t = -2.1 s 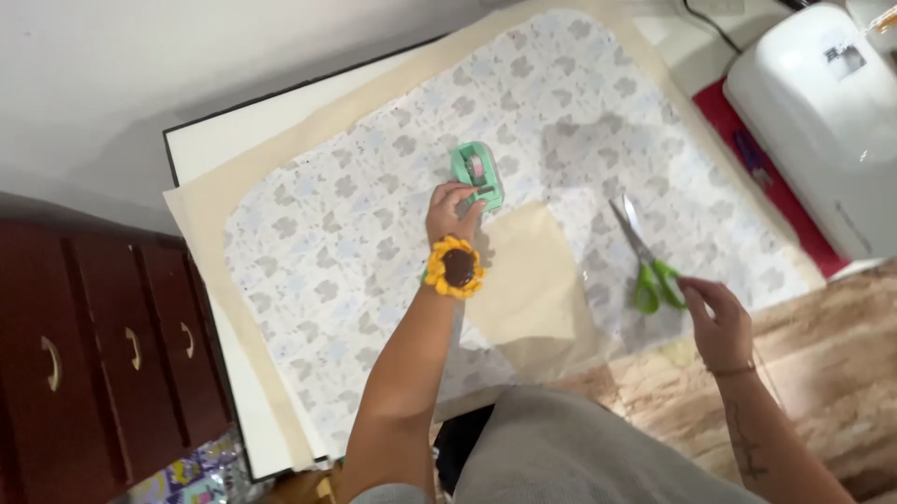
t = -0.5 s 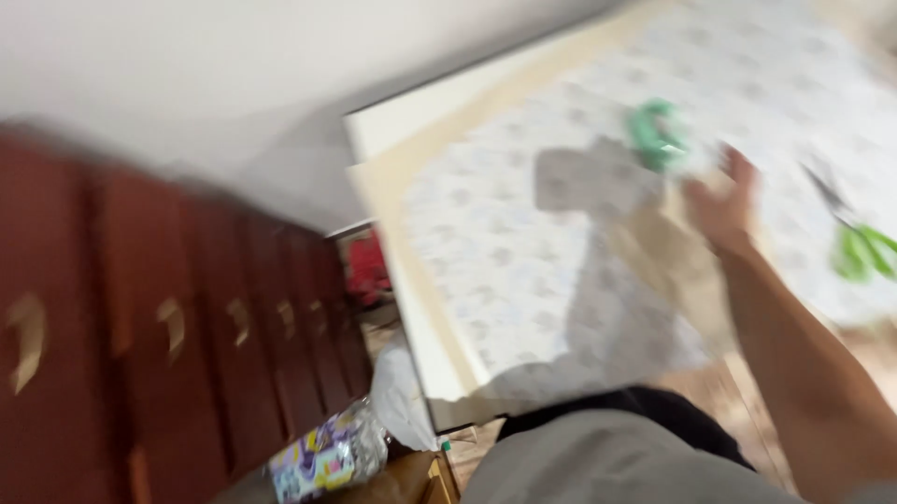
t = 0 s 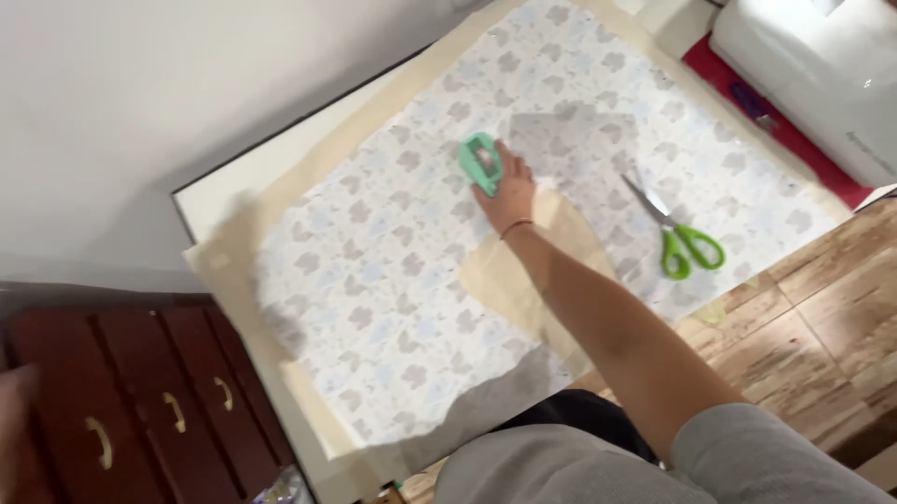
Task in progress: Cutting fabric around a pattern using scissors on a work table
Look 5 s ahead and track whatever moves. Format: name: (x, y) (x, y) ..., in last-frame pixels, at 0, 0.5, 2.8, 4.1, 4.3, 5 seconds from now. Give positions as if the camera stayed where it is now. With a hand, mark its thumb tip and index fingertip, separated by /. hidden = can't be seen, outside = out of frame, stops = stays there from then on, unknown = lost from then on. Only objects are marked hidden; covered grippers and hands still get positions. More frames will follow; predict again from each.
green-handled scissors: (673, 231) (673, 231) (641, 235) (289, 328) (285, 325) (282, 328)
mint green tape dispenser: (481, 162) (571, 114) hidden hidden hidden hidden
beige fabric sheet: (526, 280) (526, 280) (578, 262) (534, 271) (536, 268) (543, 275)
left hand: (210, 322)/(158, 265) (492, 198)/(464, 159) (292, 297)/(284, 309) (245, 296)/(250, 308) stops
right hand: (475, 191)/(497, 142) (557, 130)/(585, 113) (622, 257)/(617, 224) (284, 344)/(292, 347) (278, 342)/(290, 343) (268, 343)/(281, 348)

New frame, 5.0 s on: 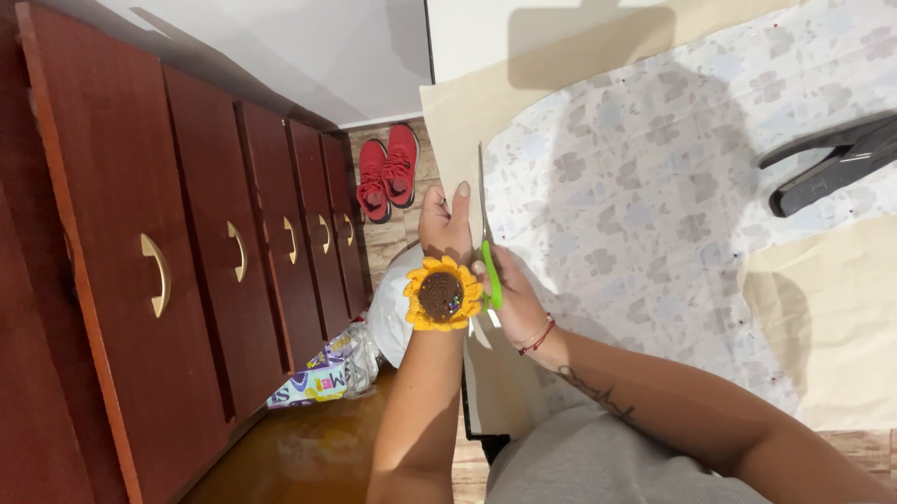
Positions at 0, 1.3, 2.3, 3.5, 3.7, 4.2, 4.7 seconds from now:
green-handled scissors: (486, 241) (474, 210) (467, 186) (470, 155) (470, 152) (474, 144) (482, 133)
beige fabric sheet: (827, 322) (831, 310) (832, 303) (833, 302) (834, 302) (842, 294) (840, 293)
left hand: (455, 188)/(452, 202) (464, 145)/(462, 155) (467, 119)/(458, 131) (459, 118)/(451, 137) (457, 113)/(449, 131) (455, 101)/(450, 119) (449, 107)/(444, 126)
right hand: (475, 256)/(470, 259) (454, 222)/(446, 220) (453, 203)/(445, 207) (454, 159)/(436, 174) (451, 151)/(436, 167) (456, 138)/(440, 154) (470, 118)/(439, 140)

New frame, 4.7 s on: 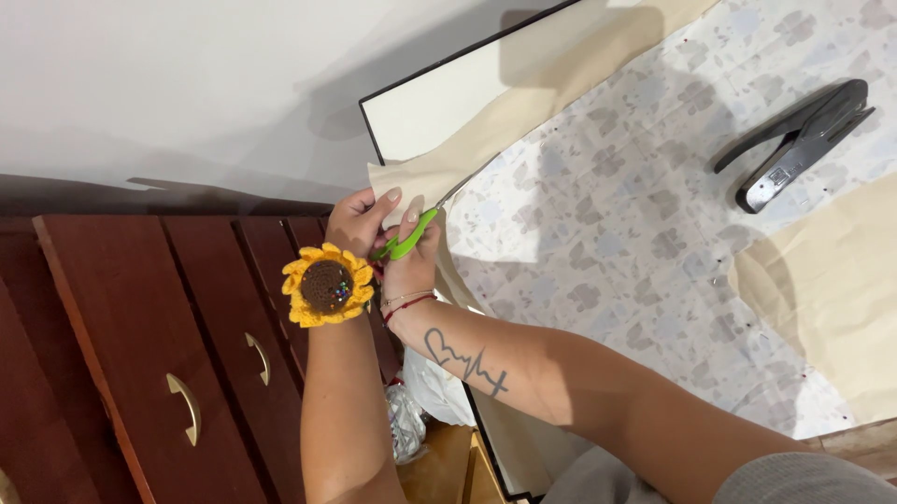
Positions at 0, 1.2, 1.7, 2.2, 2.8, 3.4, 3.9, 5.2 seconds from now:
green-handled scissors: (433, 213) (443, 216) (468, 183) (461, 185) (474, 168) (487, 156) (504, 146) (544, 117)
beige fabric sheet: (820, 287) (838, 278) (837, 272) (841, 269) (849, 262) (851, 260) (855, 264) (864, 271)
left hand: (402, 195)/(403, 210) (493, 142)/(462, 148) (482, 141)/(457, 155) (474, 138)/(446, 148) (475, 133)/(449, 148) (465, 130)/(438, 145) (463, 125)/(438, 142) (452, 123)/(427, 141)
right hand: (416, 206)/(398, 228) (423, 221)/(418, 226) (457, 175)/(443, 180) (446, 176)/(435, 185) (463, 157)/(447, 167) (473, 152)/(460, 158) (493, 138)/(478, 147) (534, 108)/(518, 119)

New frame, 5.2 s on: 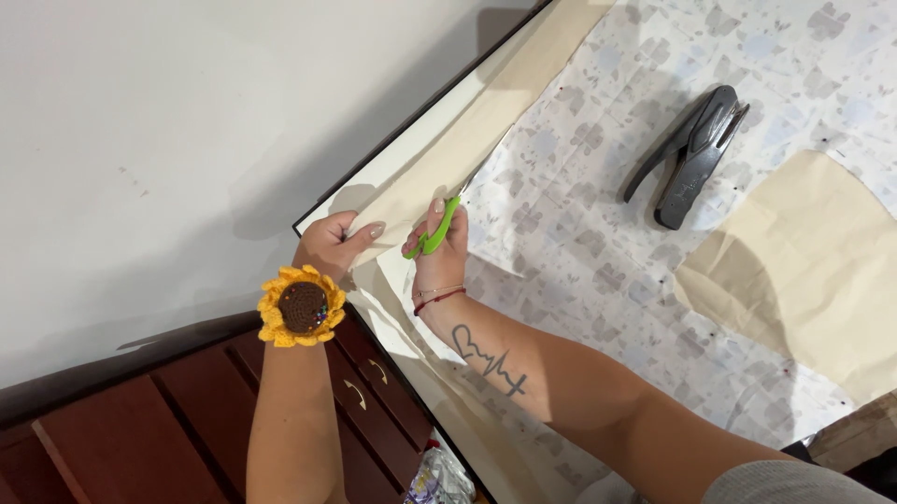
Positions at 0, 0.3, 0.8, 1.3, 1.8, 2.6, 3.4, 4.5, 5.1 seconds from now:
green-handled scissors: (454, 200) (461, 195) (476, 172) (492, 154) (505, 140) (524, 115) (545, 93) (590, 332) (729, 68)
beige fabric sheet: (792, 266) (796, 268) (797, 267) (803, 267) (808, 271) (812, 271) (815, 272) (821, 278) (799, 273)
left hand: (377, 227)/(360, 249) (376, 228)/(361, 250) (370, 228)/(355, 249) (369, 230)/(354, 249) (363, 233)/(348, 252) (360, 231)/(341, 252) (357, 232)/(341, 253) (367, 197)/(360, 178) (476, 149)/(461, 128)
right hand: (440, 198)/(433, 207) (446, 193)/(440, 201) (463, 169)/(457, 176) (478, 151)/(471, 158) (488, 137)/(480, 148) (510, 106)/(501, 118) (533, 76)/(522, 97) (615, 366)/(600, 325) (746, 111)/(743, 60)

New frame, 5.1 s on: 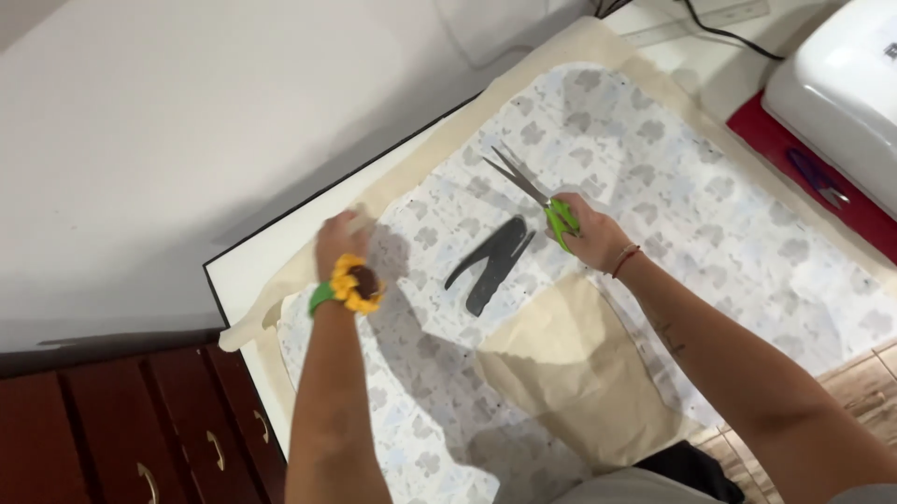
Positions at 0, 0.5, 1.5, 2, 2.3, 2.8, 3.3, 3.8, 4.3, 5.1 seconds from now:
green-handled scissors: (544, 202) (522, 211) (412, 223) (418, 179) (413, 177) (412, 181) (418, 175) (429, 162) (432, 162) (453, 141)
beige fabric sheet: (582, 371) (567, 371) (578, 325) (583, 323) stops
left hand: (363, 227)/(354, 209) (441, 156)/(416, 159) (439, 145)/(416, 156) (435, 155)/(414, 168) (436, 149)/(412, 162) (431, 146)/(403, 158) stops
right hand: (554, 235)/(555, 198) (525, 212)/(504, 225) (403, 227)/(388, 232) (404, 173)/(393, 188) (398, 168)/(397, 174) (402, 179)/(396, 184) (406, 170)/(403, 178) (418, 155)/(411, 167) (420, 155)/(413, 168) (444, 132)/(440, 143)

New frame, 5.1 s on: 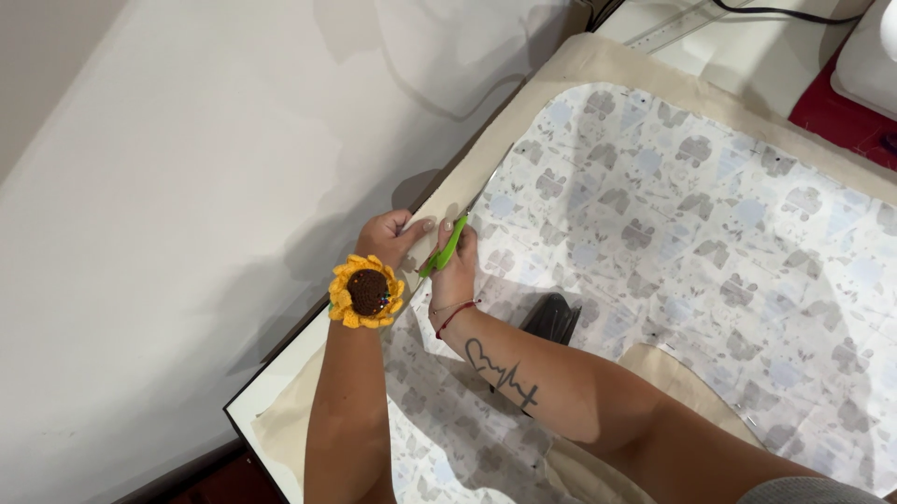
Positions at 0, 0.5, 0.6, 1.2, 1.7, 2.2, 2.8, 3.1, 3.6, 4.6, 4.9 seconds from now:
green-handled scissors: (461, 221) (466, 213) (471, 205) (482, 187) (496, 167) (499, 161) (719, 290) (642, 317) (616, 311) (571, 295) (523, 329)
white printed fabric pattern piece: (610, 280) (610, 280) (610, 280) (610, 280) (610, 280) (610, 280) (610, 280) (610, 280) (535, 345) (532, 340) (537, 354)
beige fabric sheet: (662, 389) (663, 389) (663, 388) (632, 427) (603, 451) (600, 452) (664, 446) (664, 446) (663, 443) (655, 429) (674, 462)
left hand: (430, 222)/(412, 242) (425, 222)/(408, 240) (424, 222)/(408, 240) (420, 222)/(405, 242) (424, 225)/(409, 245) (425, 222)/(415, 238) outside/(393, 488) outside outside outside outside
right hand: (450, 218)/(447, 222) (452, 209)/(451, 216) (455, 203)/(454, 210) (468, 182)/(463, 194) (483, 157)/(476, 172) (482, 157)/(477, 170) (714, 323)/(717, 287) (672, 345)/(655, 316) (643, 334)/(620, 304) (598, 314)/(572, 282) (563, 339)/(514, 317)

